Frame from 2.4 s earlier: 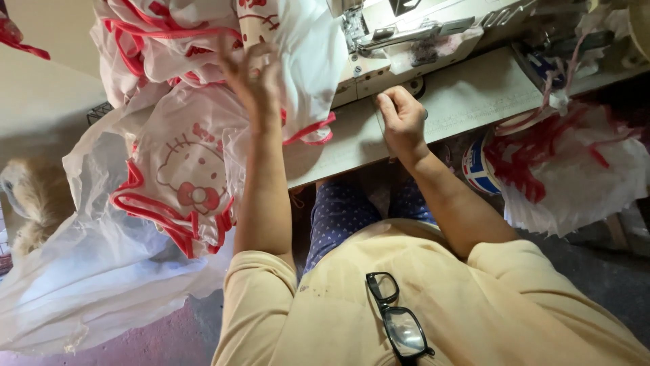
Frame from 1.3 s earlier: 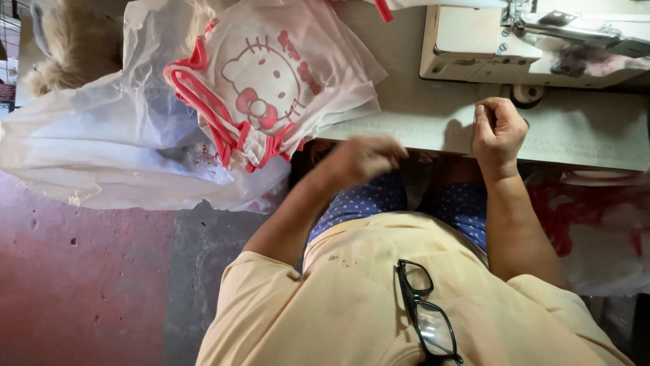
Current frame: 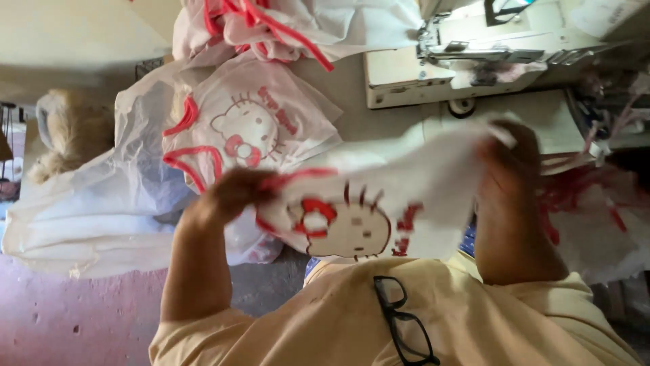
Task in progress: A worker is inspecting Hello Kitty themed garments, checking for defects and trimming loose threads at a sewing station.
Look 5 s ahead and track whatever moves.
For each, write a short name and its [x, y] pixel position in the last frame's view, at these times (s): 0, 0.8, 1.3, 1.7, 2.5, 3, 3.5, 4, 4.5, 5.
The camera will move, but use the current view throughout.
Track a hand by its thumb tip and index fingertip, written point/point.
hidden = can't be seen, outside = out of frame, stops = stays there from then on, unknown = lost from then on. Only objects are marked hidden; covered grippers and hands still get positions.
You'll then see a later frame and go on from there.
white Hello Kitty top with red trim: [376, 208] [386, 136] [375, 125] [374, 122] [393, 99] [403, 81] [395, 84] [405, 70] [406, 81] [407, 83]
left hand: [277, 185]/[275, 185] [408, 60]/[430, 52] [427, 88]/[432, 60] [440, 86]/[430, 50] [413, 46]/[406, 14] [393, 39]/[389, 1] [367, 158]/[381, 144] [367, 124]/[392, 102] [358, 155]/[367, 151] [360, 160]/[370, 151]
right hand: [474, 139]/[479, 130] [438, 80]/[432, 79] [426, 98]/[419, 110] [440, 84]/[430, 102] [431, 89]/[433, 105] [431, 88]/[429, 101] [433, 84]/[427, 94] [436, 83]/[430, 95] [436, 121]/[445, 108] [441, 115]/[437, 112]

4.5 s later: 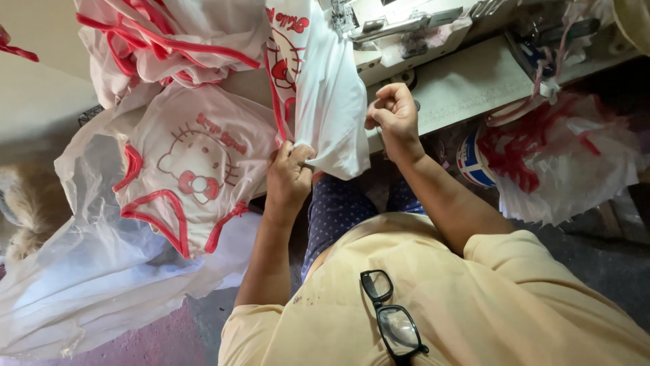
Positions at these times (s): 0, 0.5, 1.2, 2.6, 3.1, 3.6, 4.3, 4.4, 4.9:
white Hello Kitty top with red trim: [320, 86] [322, 90] [310, 64] hidden [213, 24] stops
white Hello Kitty top with red trim: [195, 163] [195, 163] [195, 163] [195, 163] [135, 193] outside [308, 157] [314, 154] [322, 155]
left hand: [305, 166]/[313, 159] [310, 170]/[316, 158] [306, 133]/[304, 110] unknown
right hand: [373, 111]/[378, 95] [377, 103]/[372, 102] [362, 83]/[360, 92] [367, 103]/[364, 109] [295, 163]/[265, 135] [395, 201]/[395, 200] [355, 83]/[365, 65] [361, 86]/[364, 79] [352, 96]/[352, 104]

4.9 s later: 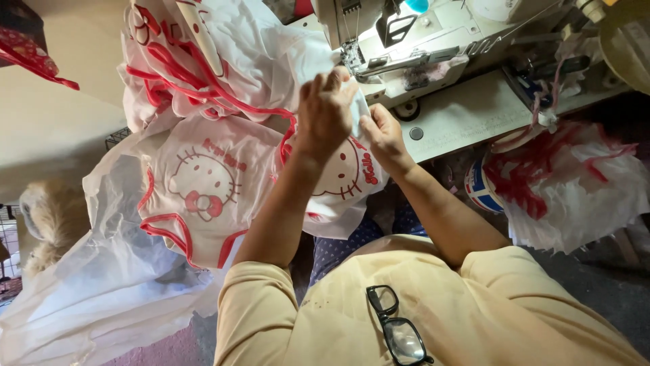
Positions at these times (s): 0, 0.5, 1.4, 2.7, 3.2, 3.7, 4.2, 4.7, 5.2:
white Hello Kitty top with red trim: [337, 168] [324, 153] [349, 159] [335, 116] [331, 119] [331, 105] [323, 91] [303, 71] [292, 65]
left hand: [345, 95]/[353, 82] [374, 102]/[352, 74] [306, 190]/[308, 169] [339, 169]/[337, 154] [327, 177]/[336, 165] [318, 139]/[331, 122] [289, 102]/[296, 83] [368, 110]/[371, 84] [344, 108]/[348, 88]
right hand: [363, 117]/[363, 125] [371, 104]/[364, 114] [387, 125]/[384, 111] [366, 102]/[364, 113] [371, 103]/[369, 114] [371, 99]/[370, 107] [369, 99]/[369, 108] [368, 95]/[373, 112] [374, 100]/[378, 115]

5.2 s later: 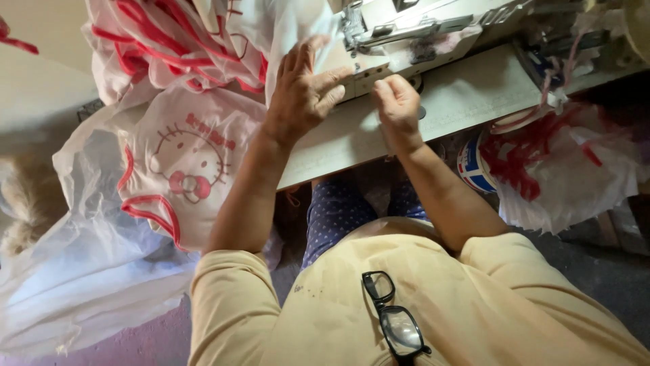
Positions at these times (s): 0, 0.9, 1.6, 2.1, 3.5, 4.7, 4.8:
white Hello Kitty top with red trim: [289, 41] outside stops
white Hello Kitty top with red trim: [188, 163] [176, 172] [306, 171] [328, 145] [323, 136] [314, 86] [318, 79]
left hand: [345, 90]/[349, 68] [244, 165]/[224, 147] [223, 119]/[229, 114] [337, 66]/[336, 49] [369, 83]/[352, 42] [252, 76]/[261, 63] [253, 54]/[263, 44]
right hand: [377, 82]/[380, 98] [239, 152]/[231, 148] [350, 89]/[351, 88] [356, 78]/[358, 84] [369, 87]/[361, 101] [367, 83]/[364, 96] [366, 83]/[370, 97]

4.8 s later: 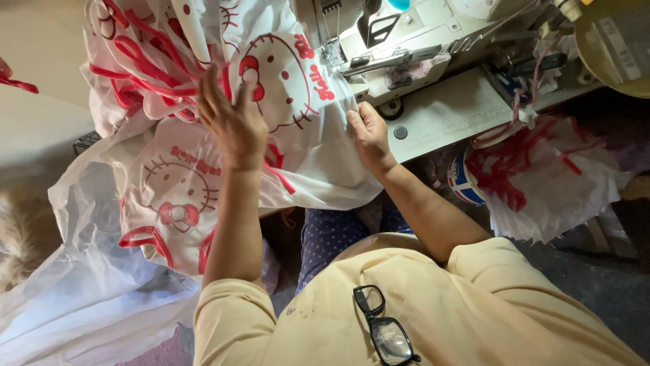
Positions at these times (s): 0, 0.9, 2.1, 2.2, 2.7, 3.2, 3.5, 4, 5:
white Hello Kitty top with red trim: [303, 112] [297, 126] [278, 94] [277, 89] [235, 44] stops
white Hello Kitty top with red trim: [175, 193] [175, 193] [175, 193] [175, 193] [175, 193] [151, 213] [138, 243] [282, 202] [301, 178]
left hand: [241, 90]/[250, 82] [313, 175]/[319, 157] [349, 121]/[347, 98] [342, 115]/[342, 95] [215, 132]/[216, 124] [236, 191]/[229, 183] [147, 250]/[148, 247] [219, 155]/[216, 146] [329, 94]/[333, 85]
right hand: [350, 112]/[354, 125] [350, 108]/[348, 119] [347, 104]/[355, 124] [345, 105]/[352, 123] [353, 125]/[353, 136] [236, 173]/[229, 167] [218, 174]/[231, 176] [330, 108]/[341, 118] [344, 113]/[345, 124]

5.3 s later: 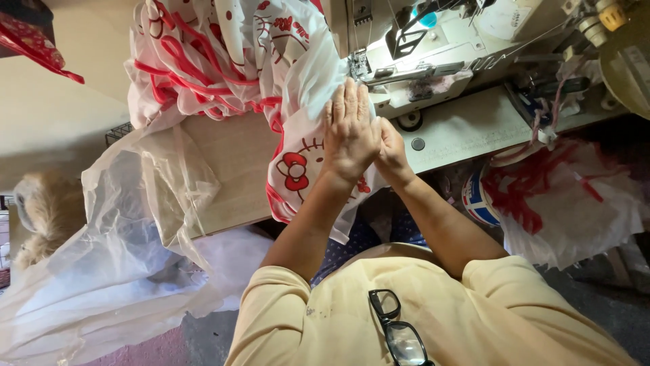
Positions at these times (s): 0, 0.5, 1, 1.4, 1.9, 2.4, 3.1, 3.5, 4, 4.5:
white Hello Kitty top with red trim: [317, 163] [338, 153] [329, 142] [330, 119] [327, 119] [330, 126] [325, 115] [324, 103] [313, 93] [298, 80]
left hand: [375, 119]/[363, 86] [326, 169]/[326, 155] [287, 132]/[296, 119] [283, 94]/[289, 79] [333, 185]/[343, 154] [336, 206]/[347, 183] [331, 183]/[340, 153] [321, 150]/[323, 122] [372, 136]/[374, 105] [362, 109]/[366, 92]
right hand: [370, 121]/[366, 137] [368, 118]/[367, 130] [371, 118]/[370, 129] [371, 116]/[369, 127] [377, 113]/[373, 127] [390, 143]/[387, 136] [380, 120]/[378, 129] [375, 115]/[372, 123] [374, 111]/[378, 129] [375, 113]/[375, 131]

